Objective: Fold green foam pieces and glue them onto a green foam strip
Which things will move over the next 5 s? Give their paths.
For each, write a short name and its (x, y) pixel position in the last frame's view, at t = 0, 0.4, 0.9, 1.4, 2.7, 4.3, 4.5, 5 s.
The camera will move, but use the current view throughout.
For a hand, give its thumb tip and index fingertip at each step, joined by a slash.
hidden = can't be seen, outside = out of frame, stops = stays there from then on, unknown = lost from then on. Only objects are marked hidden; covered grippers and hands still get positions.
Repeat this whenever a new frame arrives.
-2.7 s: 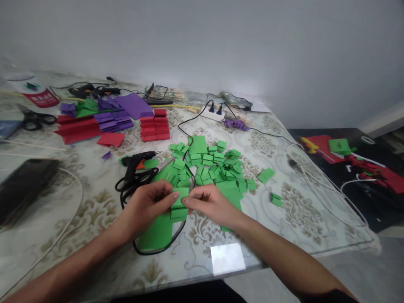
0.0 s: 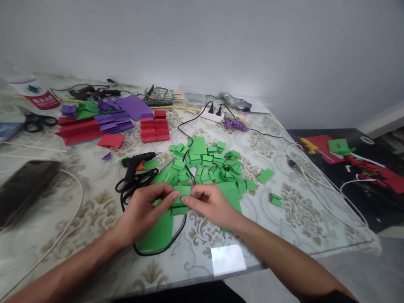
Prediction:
folded green foam assembly: (181, 200) (181, 201) (181, 203) (181, 204) (181, 202) (185, 192) (187, 188) (191, 179)
black hot glue gun: (134, 162) (134, 162) (134, 162) (134, 162) (134, 162) (134, 162) (135, 162) (135, 150)
left hand: (178, 193)/(172, 204) (178, 194)/(171, 205) (177, 195)/(171, 205) (181, 197)/(170, 211) (180, 198)/(173, 207) (140, 166)/(124, 177) (143, 165)/(128, 175) (142, 165)/(141, 169)
right hand: (179, 199)/(195, 208) (179, 201)/(196, 209) (179, 202)/(190, 209) (181, 200)/(190, 209) (180, 207)/(190, 207) (189, 191)/(191, 188) (192, 186)/(192, 184) (195, 179)/(196, 175)

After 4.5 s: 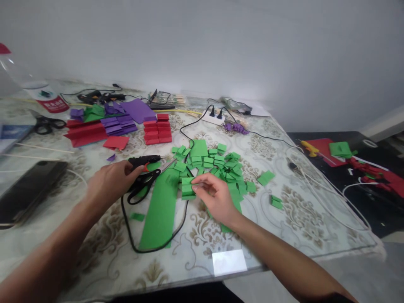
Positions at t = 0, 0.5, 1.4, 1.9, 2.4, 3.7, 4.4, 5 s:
folded green foam assembly: (188, 189) (192, 180) (194, 180) (194, 180) (193, 183) (192, 184) (188, 187) (187, 189)
black hot glue gun: (139, 162) (140, 151) (156, 178) (157, 179) hidden hidden (139, 162) (136, 164)
left hand: (146, 166)/(132, 175) (146, 165)/(145, 169) (158, 189)/(147, 192) (160, 189)/(149, 192) unknown
right hand: (193, 187)/(193, 184) (196, 180)/(197, 176) (201, 183)/(199, 179) (201, 183)/(199, 179) (199, 184)/(201, 180) (196, 185)/(204, 180) (191, 188)/(198, 177) (190, 192)/(194, 183)

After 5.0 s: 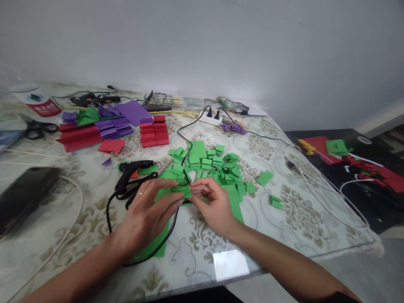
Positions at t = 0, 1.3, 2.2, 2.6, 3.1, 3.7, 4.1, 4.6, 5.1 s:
folded green foam assembly: (185, 193) (181, 203) (179, 206) (178, 207) (178, 205) (178, 206) (180, 204) (178, 200) (180, 197)
left hand: (177, 201)/(182, 196) (178, 200)/(177, 201) (179, 200)/(177, 204) (179, 198)/(178, 203) (179, 196)/(178, 203) (178, 198)/(178, 204) (177, 198)/(178, 203) (176, 192)/(174, 201) (165, 182)/(164, 190)
right hand: (189, 196)/(192, 187) (182, 198)/(185, 199) (181, 201)/(184, 206) (181, 202)/(183, 206) (181, 201)/(184, 204) (181, 202)/(184, 206) (182, 199)/(185, 202) (184, 204)/(183, 194) (184, 200)/(183, 193)

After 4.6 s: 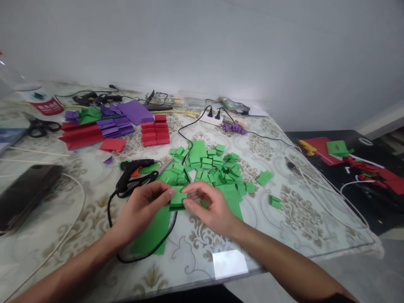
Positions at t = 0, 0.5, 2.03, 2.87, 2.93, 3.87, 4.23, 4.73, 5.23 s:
folded green foam assembly: (179, 199) (181, 195) (196, 176) stops
black hot glue gun: (133, 167) (133, 167) (146, 178) (152, 181) (152, 181) (156, 187) (158, 187) (153, 184) (134, 161)
left hand: (176, 190)/(175, 199) (165, 180)/(164, 188) (155, 187)/(146, 193) (158, 190)/(142, 200) (157, 189)/(142, 199) (163, 194)/(153, 199) (165, 195)/(152, 200) (160, 193)/(148, 197) (143, 170)/(141, 175)
right hand: (184, 202)/(184, 193) (185, 199)/(184, 191) (202, 174)/(201, 171) (202, 175)/(200, 173) (202, 174)/(201, 173) (201, 177)/(196, 174) (200, 179)/(196, 175) (201, 177)/(196, 174) (208, 168)/(201, 173)

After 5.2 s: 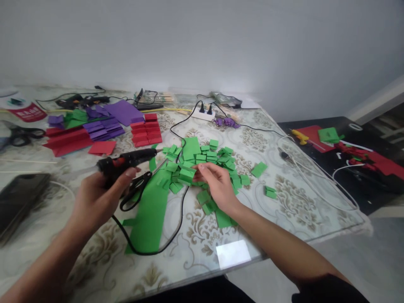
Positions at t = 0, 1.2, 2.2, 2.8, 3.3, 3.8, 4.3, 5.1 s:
folded green foam assembly: (187, 174) (176, 193) (176, 194) (176, 198) (174, 199) (170, 195) stops
black hot glue gun: (123, 163) (117, 169) stops
left hand: (134, 172)/(132, 177) (165, 192)/(171, 185) (167, 192)/(167, 192) (173, 194)/(166, 204) (175, 196)/(162, 209) (174, 198)/(166, 210) (172, 193)/(170, 204) (175, 195)/(171, 202)
right hand: (199, 165)/(194, 170) (183, 190)/(182, 188) (178, 195)/(188, 187) (175, 198)/(185, 186) (175, 198)/(180, 186) (174, 204)/(183, 195) (175, 202)/(179, 199) (181, 197)/(181, 200)

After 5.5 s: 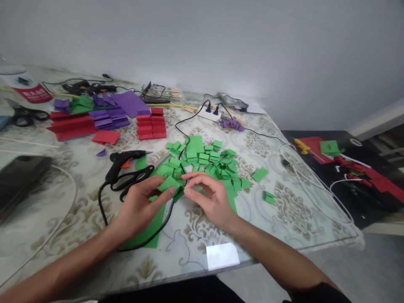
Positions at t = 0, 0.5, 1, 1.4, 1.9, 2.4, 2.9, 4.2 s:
folded green foam assembly: (171, 188) (170, 188) (174, 195) (177, 191) (180, 197) (179, 197) (179, 198) (178, 200)
right hand: (185, 190)/(186, 191) (191, 178)/(200, 179) (176, 195)/(182, 198) (178, 192)/(185, 194) (176, 199)/(190, 201) (177, 201)/(187, 198) (178, 200)/(182, 191) (176, 193)/(180, 196)

